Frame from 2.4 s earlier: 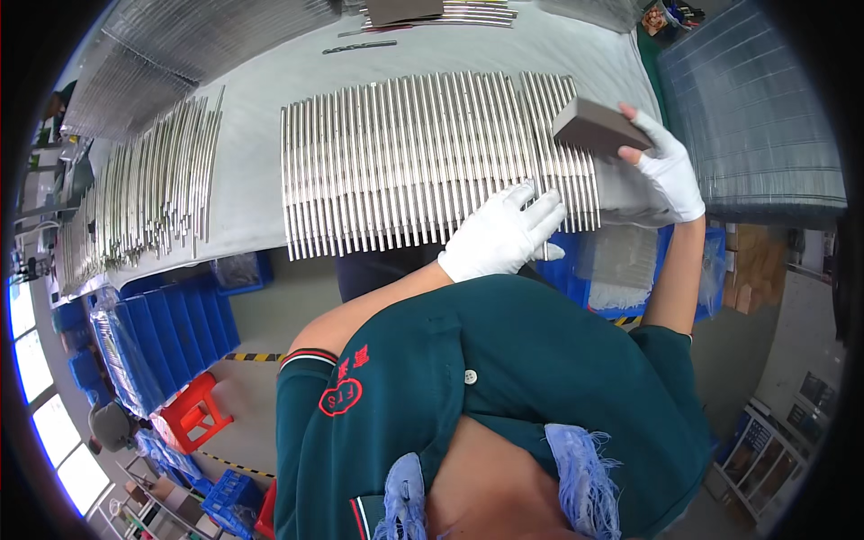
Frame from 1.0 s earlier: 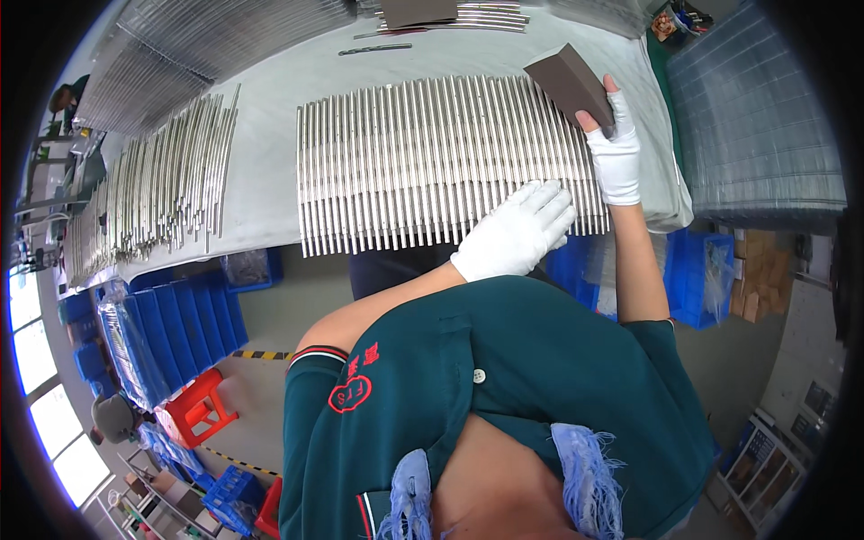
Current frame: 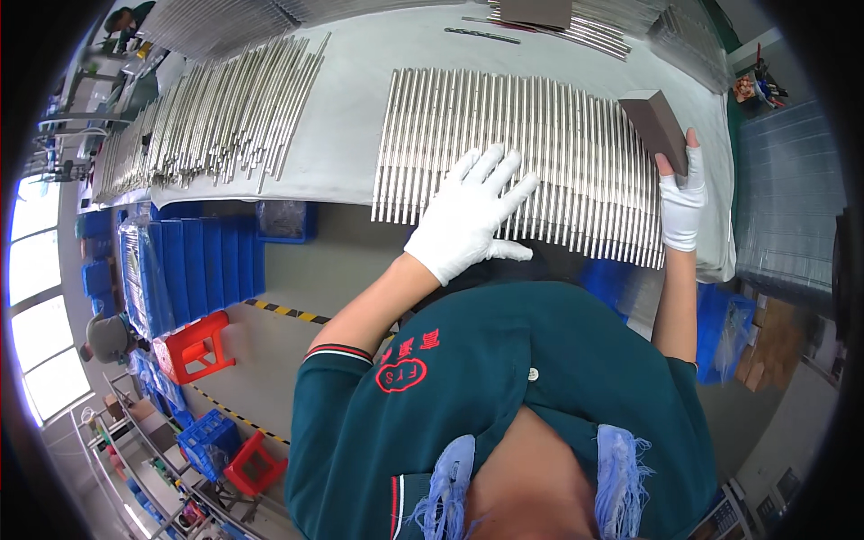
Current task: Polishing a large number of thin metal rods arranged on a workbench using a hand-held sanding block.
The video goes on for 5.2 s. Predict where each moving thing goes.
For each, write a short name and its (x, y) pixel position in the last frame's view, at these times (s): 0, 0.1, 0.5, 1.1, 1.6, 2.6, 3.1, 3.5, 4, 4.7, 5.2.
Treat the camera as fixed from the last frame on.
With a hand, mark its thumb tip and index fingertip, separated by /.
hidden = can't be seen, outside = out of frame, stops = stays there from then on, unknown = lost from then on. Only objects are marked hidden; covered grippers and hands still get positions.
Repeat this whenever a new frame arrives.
brown sanding block: (656, 130) (661, 128) (670, 128) (706, 105) (701, 105) (711, 109) (715, 111) (714, 116) (716, 115) (712, 113) (707, 111)
left hand: (524, 252)/(531, 175) (525, 251)/(533, 174) (470, 188)/(456, 125) (319, 111)/(344, 90) (322, 112)/(344, 92) (329, 108)/(352, 89) (334, 109)/(359, 90) (337, 113)/(364, 94) (338, 112)/(366, 92) (337, 112)/(361, 95) (435, 245)/(401, 161)
right hand: (658, 155)/(686, 127) (662, 154)/(689, 128) (670, 152)/(703, 128) (702, 124)/(737, 120) (694, 123)/(731, 118) (704, 125)/(739, 125) (708, 128)/(742, 127) (710, 133)/(741, 132) (711, 132)/(742, 132) (706, 128)/(738, 128) (705, 128)/(734, 122)

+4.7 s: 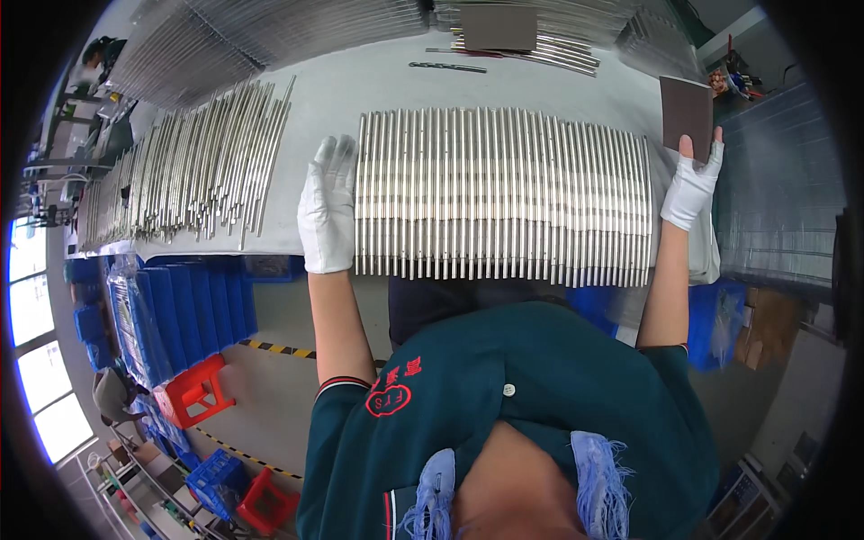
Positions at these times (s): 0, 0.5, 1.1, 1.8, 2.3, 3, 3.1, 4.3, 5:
left hand: (309, 163)/(332, 140) (420, 287)/(378, 207) (440, 290)/(406, 208) (423, 288)/(380, 206) (422, 294)/(383, 216) (463, 301)/(446, 218) (441, 294)/(416, 215) (482, 299)/(473, 213) (459, 300)/(448, 219)

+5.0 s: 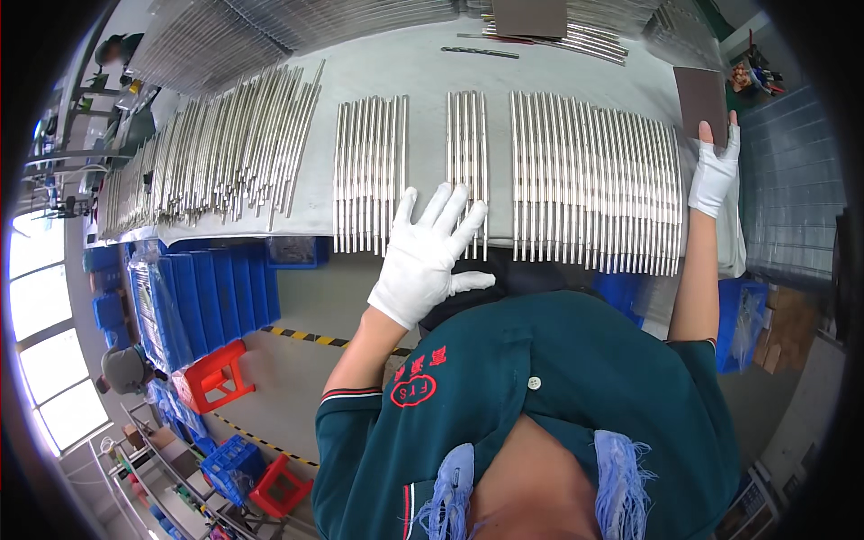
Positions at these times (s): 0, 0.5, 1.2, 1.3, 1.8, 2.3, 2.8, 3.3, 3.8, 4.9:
brown sanding block: (702, 104) (702, 105) (704, 105) (704, 105) (702, 106) (719, 109) stops
row of thin metal rods: (529, 178) (527, 179) (538, 179) (534, 180) (511, 177) (515, 174) (537, 179) (529, 178) (525, 178) (521, 176)
left hand: (489, 283)/(480, 201) (510, 290)/(516, 211) (551, 290)/(576, 215) (542, 287)/(561, 213) (514, 286)/(523, 209) (520, 285)/(535, 213) (570, 292)/(603, 223) (519, 283)/(536, 208) (562, 288)/(595, 218) (568, 297)/(601, 223)

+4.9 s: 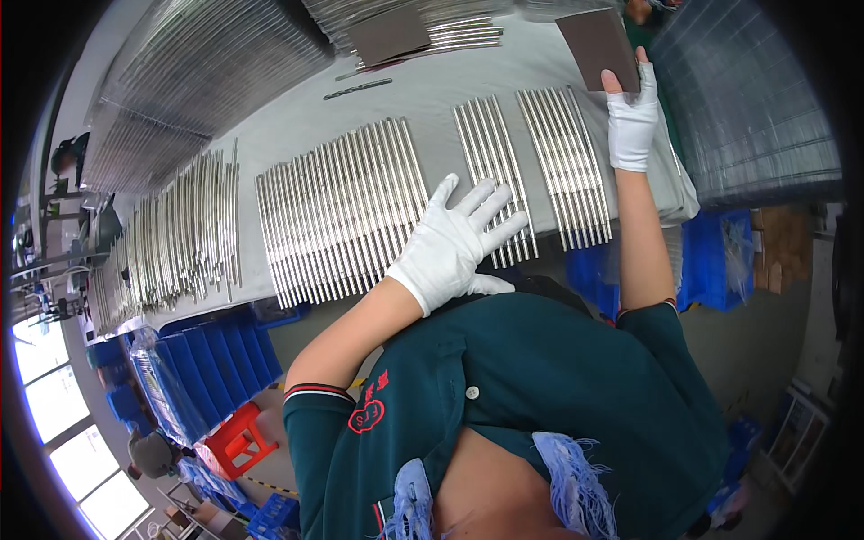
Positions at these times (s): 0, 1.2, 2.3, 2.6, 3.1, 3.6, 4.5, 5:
brown sanding block: (598, 50) (624, 51) (596, 60) stops
row of thin metal rods: (425, 193) (432, 194) (402, 199) (407, 198) (403, 200) (409, 198) (437, 189) (452, 185)
left hand: (506, 295)/(519, 212) (566, 285)/(589, 202) (377, 283)/(327, 235) (312, 227)/(267, 212) (291, 208)/(265, 203) (292, 206)/(266, 201) (292, 195)/(269, 187) (342, 185)/(309, 174)
right hand: (600, 71)/(635, 49) (619, 67)/(655, 57) (618, 67)/(639, 52) (625, 51)/(644, 31) (426, 209)/(396, 155) (526, 149)/(513, 89) (511, 152)/(489, 93) (536, 133)/(526, 83)

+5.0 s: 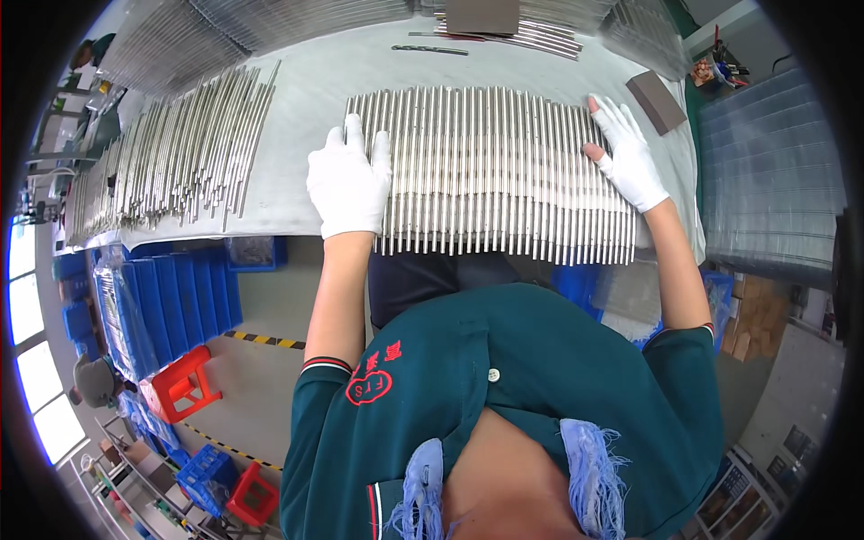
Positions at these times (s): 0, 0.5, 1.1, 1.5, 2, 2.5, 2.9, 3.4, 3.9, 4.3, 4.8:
brown sanding block: (656, 103) (656, 103) (656, 103) (656, 103) (656, 103) (656, 103) (645, 96) (638, 108) (642, 144) (647, 175) (617, 172)
left hand: (382, 138)/(350, 117) (411, 272)/(369, 185) (438, 268)/(387, 173) (439, 261)/(385, 176) (461, 267)/(457, 179) (472, 271)/(478, 185) (593, 266)/(613, 212) (593, 250)/(620, 210) (608, 273)/(624, 226) stops
right hand: (582, 149)/(587, 102) (538, 274)/(543, 196) (512, 266)/(513, 186) (481, 262)/(476, 189) (563, 282)/(574, 205) (650, 148)/(678, 114) (649, 106)/(670, 85) (639, 125)/(667, 101) (652, 164)/(666, 128) (647, 187)/(647, 153) (639, 198)/(637, 158)

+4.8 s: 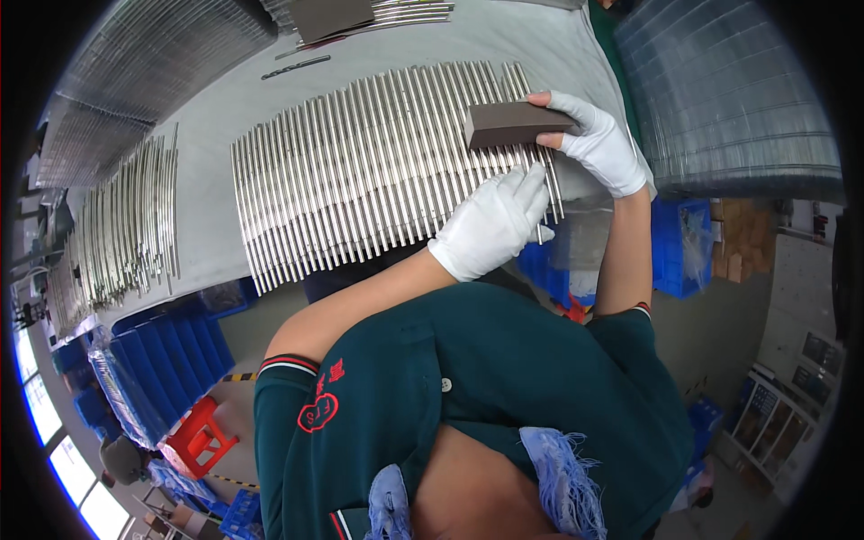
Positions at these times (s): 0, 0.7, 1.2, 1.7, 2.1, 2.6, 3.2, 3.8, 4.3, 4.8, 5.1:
brown sanding block: (520, 124) (551, 125) (526, 142) (566, 113) (554, 118) (574, 82) (567, 83) (593, 15) (548, 15) (558, 15) (548, 15)
row of thin metal rods: (396, 162) (395, 162) (394, 161) (393, 163) (394, 162) (394, 162) (391, 160) (370, 168) stops
left hand: (544, 236)/(543, 185) (543, 235)/(543, 185) (542, 234)/(541, 185) (543, 233)/(544, 183) (543, 234)/(540, 186) (545, 243)/(548, 186) (550, 238)/(552, 193) (360, 268)/(311, 202) (342, 276)/(290, 203) (335, 269)/(288, 202) (225, 218)/(229, 174)
right hand: (555, 145)/(542, 102) (567, 143)/(554, 100) (564, 160)/(548, 115) (584, 136)/(584, 95) (570, 135)/(558, 95) (599, 106)/(581, 77) (582, 104)/(564, 83) (595, 31)/(614, 24) (552, 29)/(584, 13) (559, 30)/(593, 17) (551, 31)/(583, 13)

